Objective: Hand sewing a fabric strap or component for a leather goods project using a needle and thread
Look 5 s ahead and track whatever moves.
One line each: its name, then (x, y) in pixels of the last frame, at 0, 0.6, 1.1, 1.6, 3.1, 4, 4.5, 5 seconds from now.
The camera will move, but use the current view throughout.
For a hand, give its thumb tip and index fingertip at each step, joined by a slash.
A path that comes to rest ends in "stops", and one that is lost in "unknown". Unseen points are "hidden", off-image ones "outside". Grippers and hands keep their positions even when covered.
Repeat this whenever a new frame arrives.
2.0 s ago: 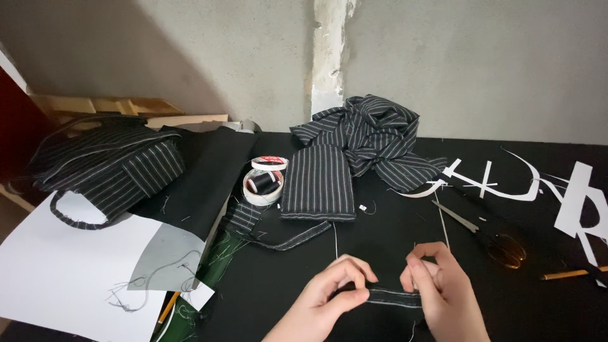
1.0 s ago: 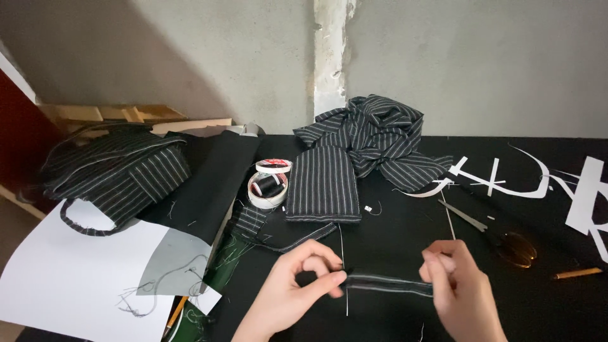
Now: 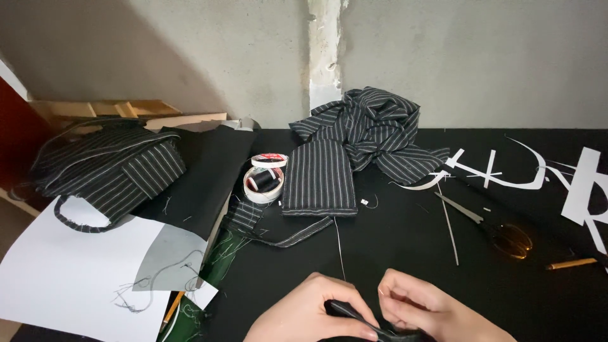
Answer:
narrow dark pinstriped fabric strap: (366, 323) (358, 323) (353, 323) (351, 323) (369, 272) (327, 239) (310, 232) (351, 247)
left hand: (374, 334)/(378, 325) outside/(378, 337) outside/(375, 338) (370, 341)/(375, 339) (352, 275)/(358, 282) (319, 246)/(320, 254) (301, 240)/(305, 245) (337, 255)/(338, 256)
right hand: (383, 304)/(390, 312) (425, 243)/(422, 244) (491, 223)/(493, 227) (501, 225)/(505, 232) (401, 276)/(401, 278) unknown

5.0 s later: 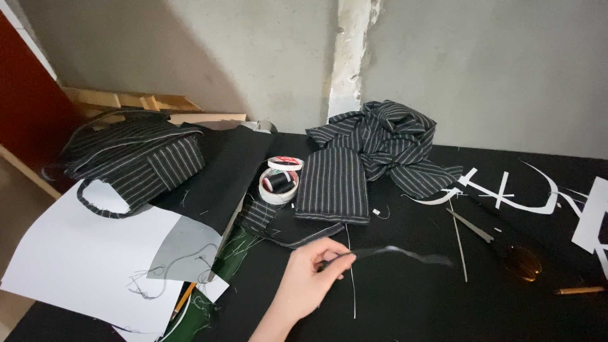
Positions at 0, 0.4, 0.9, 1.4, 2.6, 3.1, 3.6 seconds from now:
narrow dark pinstriped fabric strap: (366, 253) (374, 277) (382, 278) (383, 278) (374, 273) (377, 262) (386, 263)
sewing needle with dark thread: hidden hidden (391, 280) (392, 280) (388, 268) (398, 267) hidden
left hand: (352, 259)/(353, 260) (382, 283)/(377, 279) stops
right hand: (566, 304)/(544, 294) (399, 279)/(397, 288) (399, 288)/(408, 305) (401, 288)/(411, 303) (393, 285)/(391, 287) (396, 293)/(402, 294) (401, 288)/(393, 263)

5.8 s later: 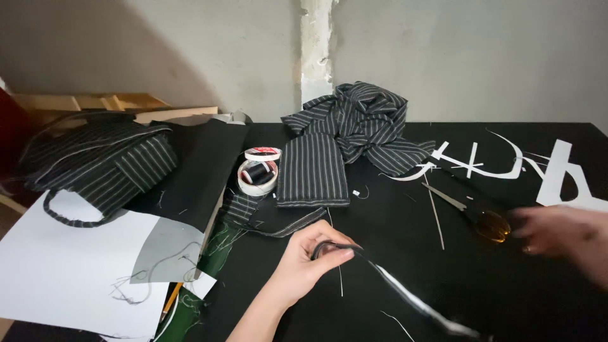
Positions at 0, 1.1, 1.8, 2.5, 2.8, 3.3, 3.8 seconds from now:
narrow dark pinstriped fabric strap: (378, 268) (360, 255) (357, 244) (361, 250) stops
sewing needle with dark thread: hidden hidden (418, 212) (369, 246) (368, 250) stops
left hand: (352, 255)/(348, 249) (368, 267)/(365, 248) (348, 248)/(354, 246) (357, 253)/(366, 246) (358, 253)/(357, 250) stops
right hand: (554, 217)/(528, 220) (375, 258)/(372, 262) (432, 217)/(416, 224) (377, 252)/(383, 271) (375, 256)/(390, 273) stops

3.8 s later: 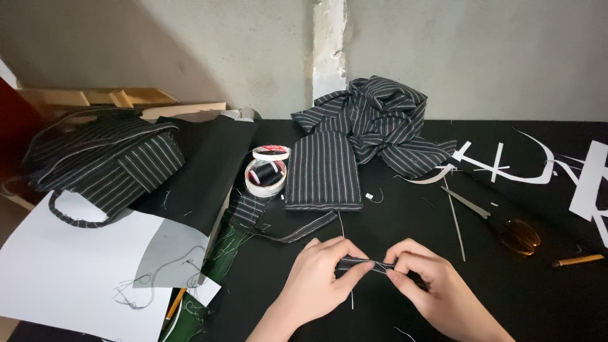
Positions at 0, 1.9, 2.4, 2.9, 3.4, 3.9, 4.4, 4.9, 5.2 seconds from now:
narrow dark pinstriped fabric strap: (377, 267) (387, 273) (380, 271) (387, 284) (384, 308) (373, 265) (374, 247) (377, 252) (375, 255)
sewing needle with dark thread: (382, 266) hidden hidden hidden hidden hidden (382, 249) (395, 252) (376, 258)
left hand: (371, 265)/(366, 264) (377, 270)/(376, 269) (367, 263)/(370, 264) (377, 281)/(379, 277) (379, 302)/(378, 298) (355, 270)/(377, 262) (362, 250)/(365, 246) (369, 260)/(369, 252) (371, 261)/(370, 253)

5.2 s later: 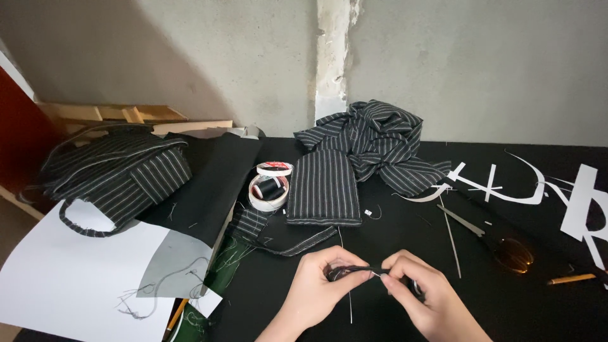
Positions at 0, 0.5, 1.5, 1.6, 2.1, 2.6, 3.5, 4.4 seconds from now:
narrow dark pinstriped fabric strap: (375, 270) (377, 270) (378, 270) (378, 270) (378, 270) (376, 272) (379, 274) (385, 286)
left hand: (371, 275)/(370, 268) (372, 276)/(369, 272) (374, 276)/(368, 279) (373, 274)/(368, 277) (373, 274)/(367, 279) (374, 277)/(366, 284) (375, 279)/(376, 281) (387, 292)/(386, 288)
right hand: (384, 281)/(395, 295) (387, 278)/(394, 295) (389, 277)/(397, 296) (388, 278)/(396, 297) (389, 278)/(397, 296) (389, 277)/(390, 293) (388, 273)/(390, 289) (394, 275)/(381, 279)

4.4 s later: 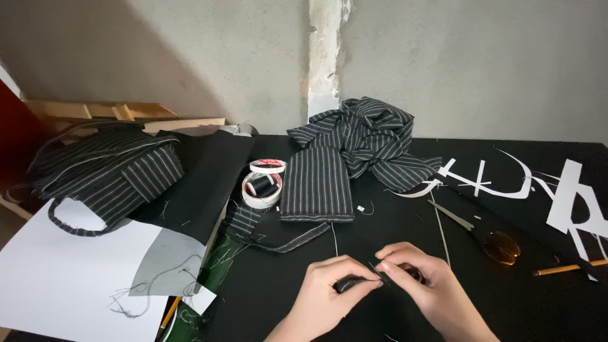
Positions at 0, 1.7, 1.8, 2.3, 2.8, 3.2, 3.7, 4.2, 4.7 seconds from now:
narrow dark pinstriped fabric strap: (378, 277) (370, 277) (376, 295) (361, 252) (373, 271) (371, 272) (372, 266) (370, 273) (371, 272)
left hand: (380, 283)/(379, 279) (357, 276)/(354, 266) (366, 289)/(361, 270) (333, 245)/(334, 238) (372, 278)/(373, 267) (367, 274)/(368, 273) (361, 265)/(361, 271) (362, 269)/(362, 277) (362, 273)/(360, 275)

